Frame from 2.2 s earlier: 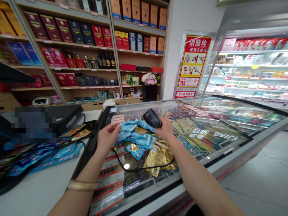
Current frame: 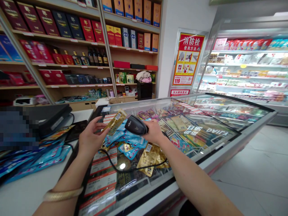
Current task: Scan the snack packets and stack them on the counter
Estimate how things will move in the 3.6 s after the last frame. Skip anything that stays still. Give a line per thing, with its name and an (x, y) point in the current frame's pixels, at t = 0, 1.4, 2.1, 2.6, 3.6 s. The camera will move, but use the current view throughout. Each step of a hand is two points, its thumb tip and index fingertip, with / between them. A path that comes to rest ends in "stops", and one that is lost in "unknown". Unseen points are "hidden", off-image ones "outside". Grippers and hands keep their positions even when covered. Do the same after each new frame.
gold snack packet: (116, 122) (123, 132) stops
gold snack packet: (62, 132) (62, 132) (85, 113) (110, 113) (117, 112)
left hand: (110, 128)/(103, 117) (81, 137)/(75, 134) (82, 125)/(80, 120) (109, 123)/(105, 116) (115, 124)/(112, 115)

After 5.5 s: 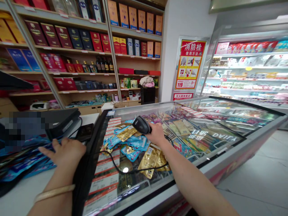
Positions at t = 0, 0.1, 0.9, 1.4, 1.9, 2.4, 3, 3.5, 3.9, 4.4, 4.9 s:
black barcode scanner: (142, 125) (141, 125) (141, 126) (141, 127) (142, 127) (142, 127) (137, 131) (136, 133) (136, 133) (140, 129) (144, 127)
blue snack packet: hidden hidden (97, 138) (105, 138) (94, 135) (99, 133) (106, 130) (111, 129) (111, 130) (115, 133) (115, 133)
blue snack packet: hidden hidden hidden hidden hidden hidden (74, 142) (74, 142) (74, 142) (74, 142) (81, 139)
left hand: (78, 143)/(74, 141) (77, 142)/(74, 139) (93, 134)/(88, 131) (106, 136)/(102, 134) (91, 136)/(89, 134) unknown
right hand: (144, 133)/(145, 129) (144, 133)/(145, 129) (144, 134)/(145, 129) (144, 135)/(144, 131) (145, 135)/(145, 131) (145, 135)/(144, 130) (141, 138)/(140, 134) (141, 140)/(139, 136) (141, 140)/(140, 136) (144, 136)/(142, 132) (146, 134)/(146, 130)

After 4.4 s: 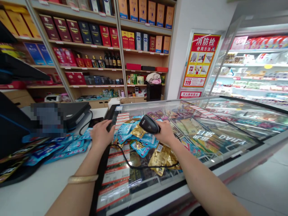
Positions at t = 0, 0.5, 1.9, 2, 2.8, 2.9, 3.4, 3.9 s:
black barcode scanner: (149, 125) (153, 123) (148, 127) (148, 127) (150, 124) (155, 119) (157, 119) (155, 120)
blue snack packet: (86, 133) (93, 131) (125, 122) (125, 122) (124, 121) (127, 122) (135, 126) (135, 126)
blue snack packet: hidden hidden hidden hidden hidden hidden (77, 145) (81, 140)
left hand: (114, 126)/(112, 123) (99, 133)/(86, 132) (122, 127)/(123, 116) (123, 128)/(124, 116) (125, 127)/(123, 116) (128, 127)/(124, 116) (126, 127)/(120, 117) (86, 140)/(74, 141)
right hand: (154, 133)/(152, 128) (155, 131)/(155, 126) (152, 134)/(151, 129) (152, 135)/(150, 129) (155, 131)/(153, 126) (157, 128)/(157, 123) (159, 126)/(159, 122) (157, 127)/(157, 124)

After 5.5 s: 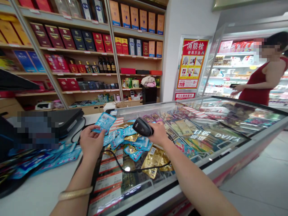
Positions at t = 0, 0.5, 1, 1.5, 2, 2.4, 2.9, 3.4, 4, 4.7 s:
black barcode scanner: (143, 127) (139, 132) (138, 133) (138, 133) (146, 125) (146, 125) (144, 127) (144, 127) (142, 128) (137, 135)
blue snack packet: (105, 122) (112, 127) (117, 129) (117, 129) (127, 132) (126, 131) (126, 131) (126, 131) (126, 131) hidden
blue snack packet: (71, 156) (71, 156) (71, 156) (71, 156) (71, 156) (73, 153) (76, 151) (75, 150) (91, 135) (114, 132)
left hand: (105, 129)/(100, 127) (108, 131)/(109, 122) (111, 132)/(115, 123) (111, 132)/(115, 123) (123, 134)/(122, 126) (92, 140)/(82, 137) (84, 150)/(69, 150) (85, 150)/(63, 146) (93, 140)/(84, 129) (110, 139)/(113, 128)
right hand: (147, 135)/(146, 129) (143, 139)/(141, 133) (142, 140)/(141, 135) (142, 140)/(142, 136) (149, 133)/(149, 128) (149, 133)/(149, 129) (148, 135)/(147, 130) (148, 135)/(146, 130) (146, 135)/(145, 130) (142, 141)/(139, 135)

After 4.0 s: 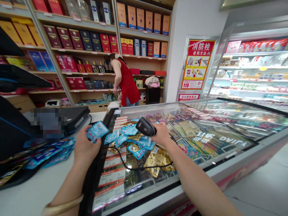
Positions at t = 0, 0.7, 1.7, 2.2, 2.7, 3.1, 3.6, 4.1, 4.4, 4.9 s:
black barcode scanner: (146, 127) (140, 134) (149, 124) (149, 124) (149, 125) (148, 125) (148, 126) (142, 131) (138, 134) (139, 134)
blue snack packet: (97, 131) (119, 130) (131, 129) (131, 129) (131, 129) (131, 129) (131, 129) hidden hidden hidden
blue snack packet: hidden (76, 143) (76, 143) (75, 145) (73, 146) (84, 132) (96, 132) (105, 130) (113, 128) (116, 128)
left hand: (98, 137)/(91, 126) (115, 137)/(117, 126) (130, 133)/(124, 122) (94, 139)/(92, 136) (92, 147)/(88, 143) (92, 134)/(80, 129) (105, 133)/(96, 129) (100, 128)/(99, 139) (110, 128)/(108, 137) (111, 129)/(111, 137)
right hand: (150, 134)/(148, 130) (145, 140)/(142, 134) (152, 131)/(152, 127) (152, 132)/(152, 128) (152, 133)/(152, 129) (151, 133)/(151, 128) (151, 134)/(150, 129) (145, 139)/(144, 133) (143, 142)/(142, 137) (143, 141)/(142, 137)

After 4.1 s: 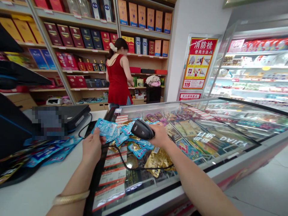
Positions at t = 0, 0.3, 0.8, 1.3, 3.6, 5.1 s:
black barcode scanner: (143, 130) (139, 133) (139, 133) (152, 121) (145, 126) (151, 121)
blue snack packet: (106, 129) (114, 127) (117, 127) (125, 125) (134, 128) (134, 128)
blue snack packet: hidden hidden hidden (71, 143) (117, 120) (139, 148)
left hand: (100, 126)/(99, 137) (110, 127)/(109, 136) (112, 128)/(111, 136) (123, 128)/(122, 129) (116, 125)/(112, 116) (132, 135)/(134, 129)
right hand: (146, 138)/(144, 133) (144, 141)/(143, 136) (144, 140)/(143, 137) (153, 129)/(153, 125) (150, 134)/(148, 129) (154, 129)/(154, 125)

